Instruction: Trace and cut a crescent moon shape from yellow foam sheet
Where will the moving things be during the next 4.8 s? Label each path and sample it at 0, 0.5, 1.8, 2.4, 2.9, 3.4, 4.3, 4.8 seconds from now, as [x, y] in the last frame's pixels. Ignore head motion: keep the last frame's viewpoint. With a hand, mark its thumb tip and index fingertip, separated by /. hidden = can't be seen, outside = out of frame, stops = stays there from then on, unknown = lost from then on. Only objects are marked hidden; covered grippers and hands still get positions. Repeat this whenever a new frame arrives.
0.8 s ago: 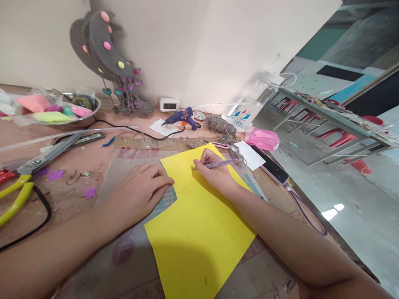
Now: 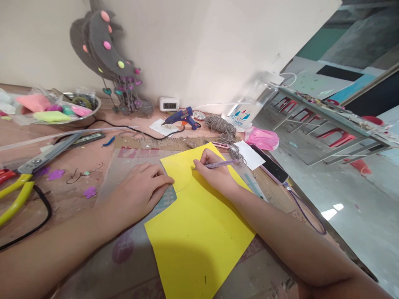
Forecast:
yellow foam sheet: [198, 223] [198, 223] [205, 221] [210, 220] stops
purple mechanical pencil: [220, 164] [221, 164] [204, 150] [208, 169] [204, 176] [204, 174] [222, 159] [217, 161]
small gray eraser: [191, 145] [191, 145] [194, 143] [195, 163] [192, 172] [192, 171] [196, 156] [198, 149]
left hand: [167, 185]/[172, 185] [167, 184]/[172, 185] [187, 211]/[189, 210] [202, 220]/[205, 203] [199, 220]/[204, 203] [198, 221]/[204, 206] [200, 221]/[206, 200] [198, 225]/[206, 201]
right hand: [195, 162]/[205, 165] [196, 166]/[205, 168] [196, 144]/[192, 140] [197, 164]/[194, 161] [198, 169]/[194, 171] [198, 169]/[195, 171] [201, 151]/[196, 152] [193, 162]/[204, 165]

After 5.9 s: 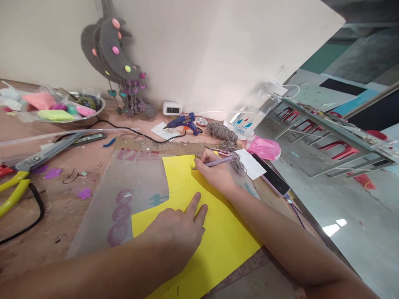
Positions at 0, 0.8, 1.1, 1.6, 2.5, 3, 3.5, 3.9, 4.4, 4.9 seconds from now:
yellow foam sheet: [207, 229] [207, 229] [207, 229] [207, 229] [196, 230] [192, 221] stops
purple mechanical pencil: [217, 162] [216, 162] [216, 163] [216, 163] [221, 168] [222, 164] [215, 171] [208, 180] [214, 186] [209, 175]
small gray eraser: [198, 155] [198, 155] [198, 155] [198, 155] [198, 155] [198, 155] [196, 160] [190, 166] [189, 176] [196, 159]
left hand: [197, 233]/[201, 215] [187, 239]/[203, 218] [190, 236]/[203, 215] [193, 229]/[202, 210] [171, 176]/[173, 177] [170, 174]/[174, 176] [171, 175]/[180, 172] stops
right hand: [196, 160]/[204, 164] [196, 160]/[204, 164] [196, 160]/[205, 165] [196, 161]/[205, 165] [195, 163]/[204, 166] [201, 154]/[201, 155] [198, 163]/[196, 160] [195, 168]/[191, 169] [195, 175]/[190, 176] [198, 159]/[196, 158]

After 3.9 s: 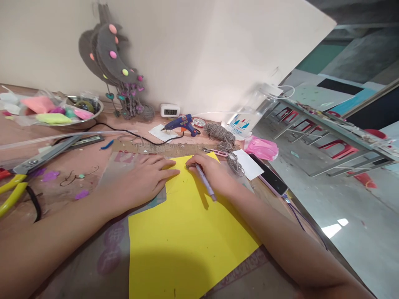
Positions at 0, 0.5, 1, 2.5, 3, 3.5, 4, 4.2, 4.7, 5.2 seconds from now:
purple mechanical pencil: [205, 181] [212, 187] [206, 176] [213, 160] stops
small gray eraser: [188, 167] [187, 177] [193, 161] hidden hidden hidden hidden hidden hidden hidden
left hand: [168, 177]/[178, 174] [167, 177]/[179, 174] [167, 177]/[178, 174] [165, 172]/[169, 167] stops
right hand: [193, 169]/[188, 170] [193, 176]/[188, 178] [196, 161]/[194, 160] [191, 160]/[199, 164] stops

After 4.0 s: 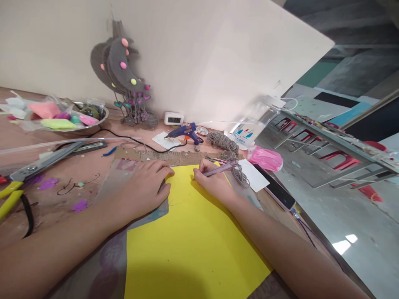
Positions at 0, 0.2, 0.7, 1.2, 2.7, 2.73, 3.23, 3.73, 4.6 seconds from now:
purple mechanical pencil: [218, 170] [217, 170] [218, 170] [218, 171] [219, 179] [219, 179] [218, 181] [222, 176] [234, 167]
right hand: [195, 169]/[203, 175] [194, 167]/[202, 174] [194, 169]/[203, 174] [195, 170]/[204, 175] [193, 178]/[204, 183] [193, 178]/[204, 183] [192, 181]/[203, 186] [194, 173]/[206, 179] [220, 153]/[215, 152]

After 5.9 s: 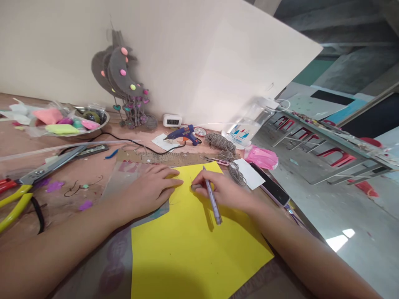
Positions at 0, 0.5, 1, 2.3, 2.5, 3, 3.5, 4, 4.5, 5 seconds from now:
purple mechanical pencil: [212, 198] [205, 198] [207, 189] [216, 182] [216, 183] [215, 182] [216, 180] [218, 172] stops
small gray eraser: [193, 188] [190, 186] [196, 176] [194, 165] stops
right hand: [198, 188]/[195, 186] [195, 187]/[192, 188] [200, 176]/[197, 175] [190, 184]/[201, 188] [190, 185]/[201, 187] [191, 182]/[201, 185] [192, 178]/[202, 183] [194, 170]/[203, 174] [193, 178]/[202, 181] [194, 175]/[203, 178]

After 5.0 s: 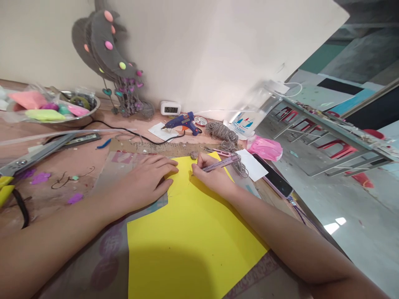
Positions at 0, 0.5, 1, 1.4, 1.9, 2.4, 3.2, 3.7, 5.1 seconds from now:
purple mechanical pencil: [218, 164] [218, 164] [218, 164] [208, 170] [223, 191] [215, 195] [227, 160] [218, 165] [214, 160]
small gray eraser: [194, 155] [194, 155] [194, 155] [193, 154] [192, 179] [189, 177] hidden hidden hidden
right hand: [193, 166]/[203, 169] [193, 163]/[203, 168] [194, 160]/[202, 167] [195, 156]/[188, 150] [196, 174]/[191, 174] [196, 176]/[188, 178] [211, 147]/[195, 154] [189, 167]/[202, 170] [192, 160]/[202, 164]

